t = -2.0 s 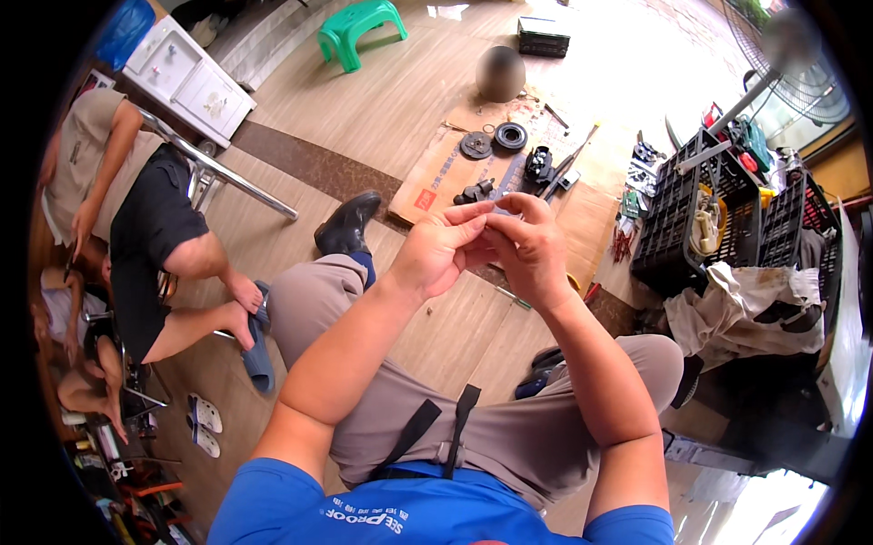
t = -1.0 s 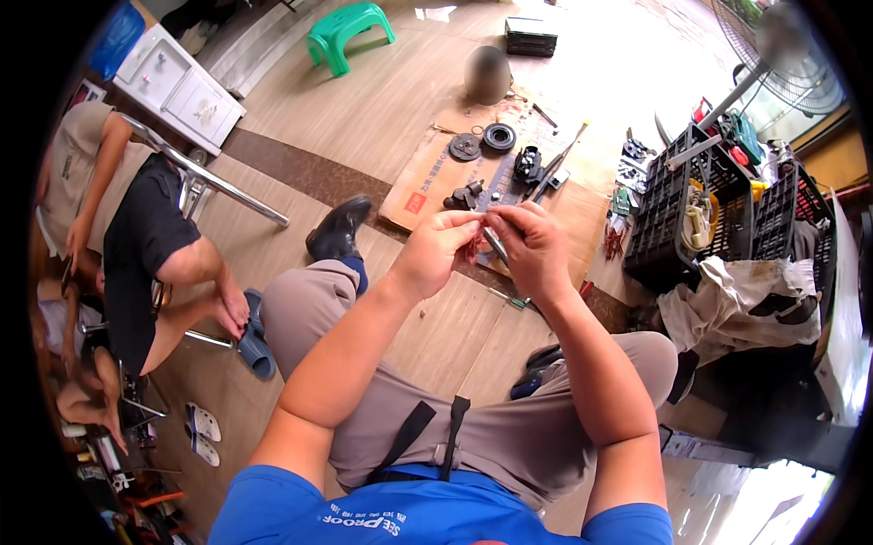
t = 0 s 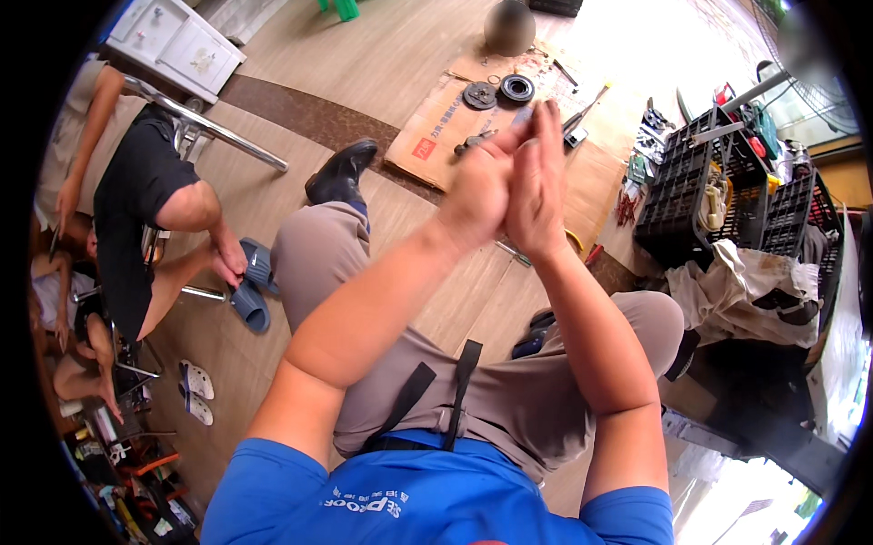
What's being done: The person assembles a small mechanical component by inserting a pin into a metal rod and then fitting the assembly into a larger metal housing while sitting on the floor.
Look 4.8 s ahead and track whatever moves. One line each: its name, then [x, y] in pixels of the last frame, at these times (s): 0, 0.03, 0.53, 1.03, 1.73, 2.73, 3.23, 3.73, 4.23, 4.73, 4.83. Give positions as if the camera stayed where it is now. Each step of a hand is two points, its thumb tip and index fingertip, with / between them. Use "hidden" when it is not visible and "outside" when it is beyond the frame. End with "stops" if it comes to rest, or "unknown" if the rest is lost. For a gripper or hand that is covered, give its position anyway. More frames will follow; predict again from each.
wad of thin red copper wire: hidden hidden hidden hidden [485, 159] [497, 154] [462, 157] hidden hidden hidden [507, 153]
left hand: [513, 138]/[538, 123] [523, 144]/[549, 131] [484, 132]/[545, 129] [476, 143]/[533, 144] [463, 154]/[476, 115] [478, 143]/[516, 143] [457, 146]/[471, 136] [469, 119]/[517, 121] [462, 108]/[513, 103] [468, 116]/[538, 107] [457, 119]/[538, 114]
right hand: [518, 150]/[536, 106] [528, 145]/[548, 103] [486, 165]/[532, 98] [480, 159]/[525, 93] [500, 153]/[485, 159] [500, 166]/[502, 153] [524, 153]/[508, 134] [485, 182]/[507, 117] [464, 197]/[500, 99] [489, 151]/[496, 96] [504, 141]/[505, 96]

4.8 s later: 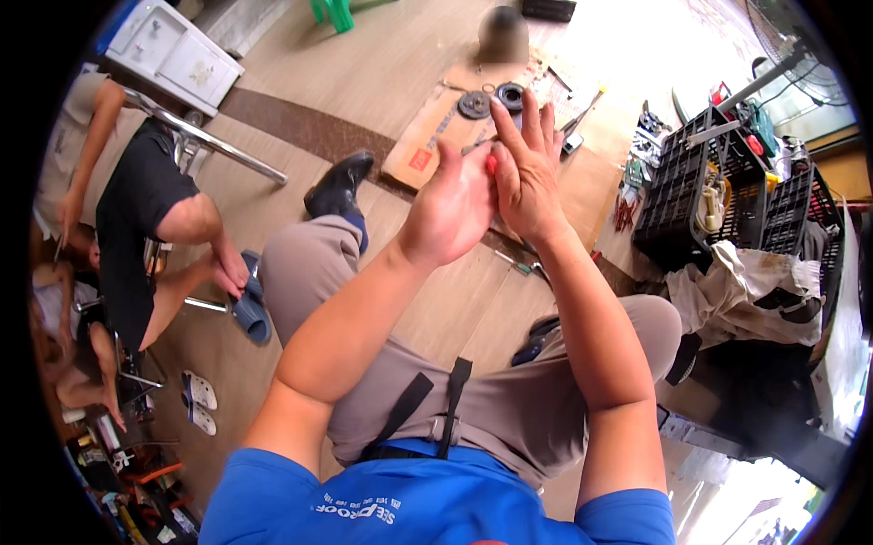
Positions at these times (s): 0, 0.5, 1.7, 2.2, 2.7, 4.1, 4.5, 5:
wad of thin red copper wire: [491, 163] [459, 169] [514, 142] [440, 147] hidden hidden hidden hidden
left hand: [437, 133]/[522, 123] [445, 140]/[479, 125] [418, 137]/[454, 143] [438, 140]/[451, 113] [466, 176]/[520, 160] [433, 153]/[487, 129] [414, 139]/[474, 127] [435, 147]/[489, 127]
right hand: [489, 152]/[489, 106] [516, 148]/[508, 127] [525, 138]/[517, 134] [475, 203]/[468, 170] [480, 179]/[516, 111] [430, 237]/[470, 126] [424, 240]/[456, 134] [407, 283]/[427, 155]

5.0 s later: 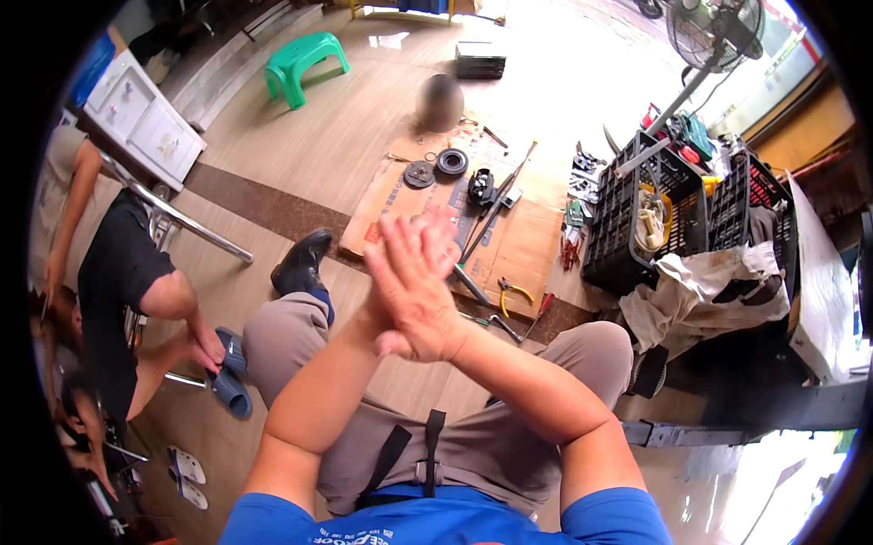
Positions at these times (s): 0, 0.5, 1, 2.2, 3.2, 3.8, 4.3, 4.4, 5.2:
wad of thin red copper wire: hidden hidden hidden hidden hidden [439, 272] [463, 265] [463, 269] [459, 308]
left hand: [392, 226]/[436, 202] [396, 237]/[438, 206] [412, 241]/[440, 211] [403, 239]/[437, 206] [419, 245]/[477, 246] [391, 240]/[449, 238] [395, 232]/[451, 235] [388, 225]/[441, 230] [350, 214]/[398, 213]
right hand: [380, 340]/[386, 234] [390, 312]/[410, 209] [411, 289]/[424, 197] [391, 308]/[406, 201] [439, 253]/[449, 187] [458, 275]/[453, 262] [466, 268]/[460, 268] [467, 271]/[460, 273] [498, 269]/[449, 279]

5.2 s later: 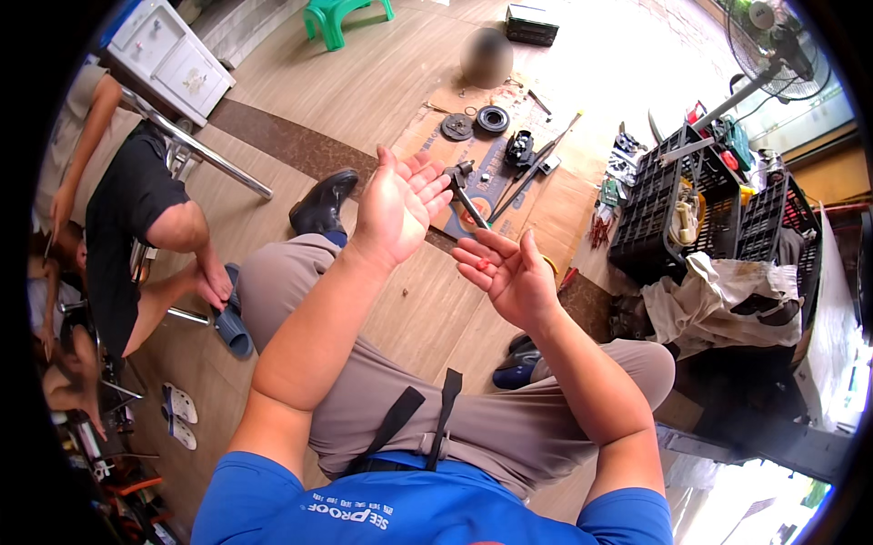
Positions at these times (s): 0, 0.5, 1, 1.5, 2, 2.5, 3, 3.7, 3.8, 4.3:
wad of thin red copper wire: [483, 264] [485, 267] [563, 253] hidden hidden hidden hidden hidden hidden hidden
small copper coil component: [405, 292] [405, 292] [405, 292] [405, 292] [405, 292] [405, 292] [409, 291] [401, 256] [413, 239] [489, 216]
left hand: [378, 149]/[430, 155] [381, 149]/[430, 156] [407, 157]/[450, 169] [417, 181]/[449, 193] [434, 171]/[464, 185] [313, 80]/[339, 74] [269, 109]/[303, 99] [344, 130]/[359, 118] [383, 152]/[395, 140] [467, 239]/[482, 216]
right hand: [529, 229]/[475, 232] [486, 251]/[476, 238] [577, 236]/[563, 238] [619, 252]/[595, 246] [595, 252]/[582, 247] [454, 287]/[457, 286] [413, 305]/[416, 294] [410, 261]/[409, 263] [423, 245]/[421, 246] [488, 224]/[474, 224]

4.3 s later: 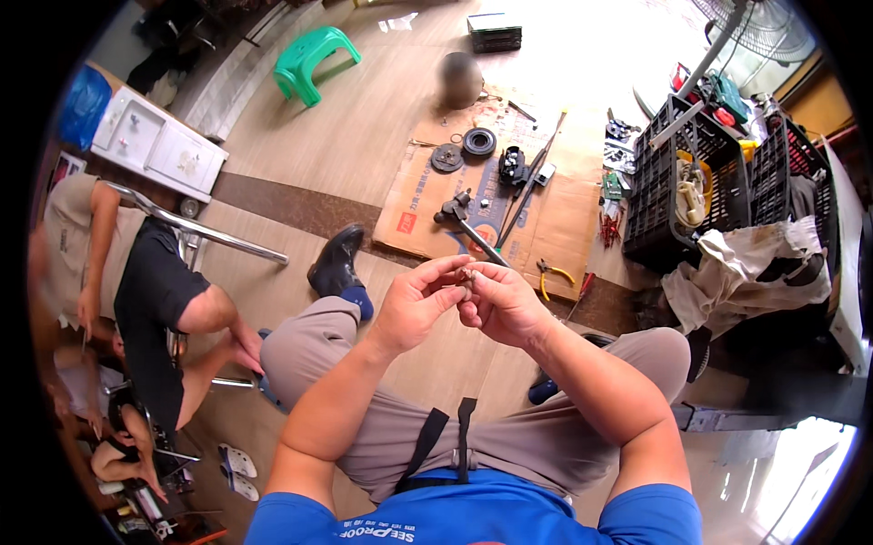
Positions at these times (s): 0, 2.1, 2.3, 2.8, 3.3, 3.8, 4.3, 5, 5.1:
small copper coil component: [467, 278] [465, 285] [462, 284] [461, 288] [463, 290] [444, 272] [445, 274] [456, 283] [460, 288]
left hand: [461, 291]/[473, 265] [454, 283]/[457, 289] [451, 282]/[453, 287] [451, 281]/[459, 289] [453, 283]/[460, 292] [431, 266]/[444, 273] [433, 267]/[445, 276] [447, 275]/[454, 284] [451, 280]/[456, 288]
right hand: [477, 274]/[464, 276] [476, 281]/[476, 276] [475, 282]/[475, 277] [476, 276]/[474, 278] [476, 276]/[473, 280] [464, 297]/[462, 295] [470, 292]/[469, 292] [481, 282]/[478, 283] [485, 274]/[481, 277]

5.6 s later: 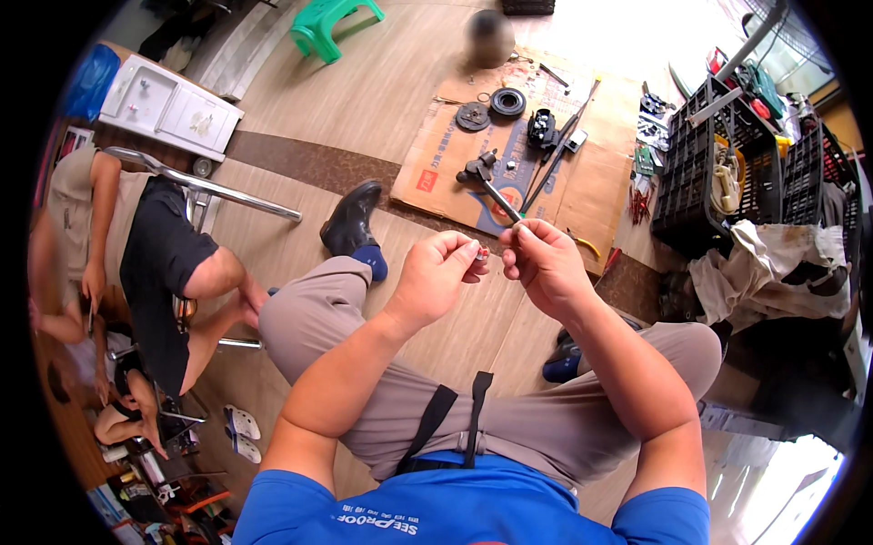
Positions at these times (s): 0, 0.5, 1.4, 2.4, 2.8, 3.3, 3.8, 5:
small copper coil component: [483, 253] [483, 248] [487, 255] [499, 275] [472, 245] [491, 262] [477, 238] [483, 242]
left hand: [476, 245]/[485, 255] [473, 238]/[482, 248] [478, 242]/[486, 253] [491, 265]/[493, 273] [463, 234]/[473, 243] [484, 256]/[482, 261] [466, 229]/[476, 241] [472, 235]/[477, 243]
right hand: [521, 226]/[514, 229] [496, 255]/[493, 249] [502, 271]/[505, 268] [512, 248]/[517, 245] [496, 257]/[499, 259] [514, 253]/[518, 252] [519, 246]/[522, 252] [486, 260]/[489, 231]

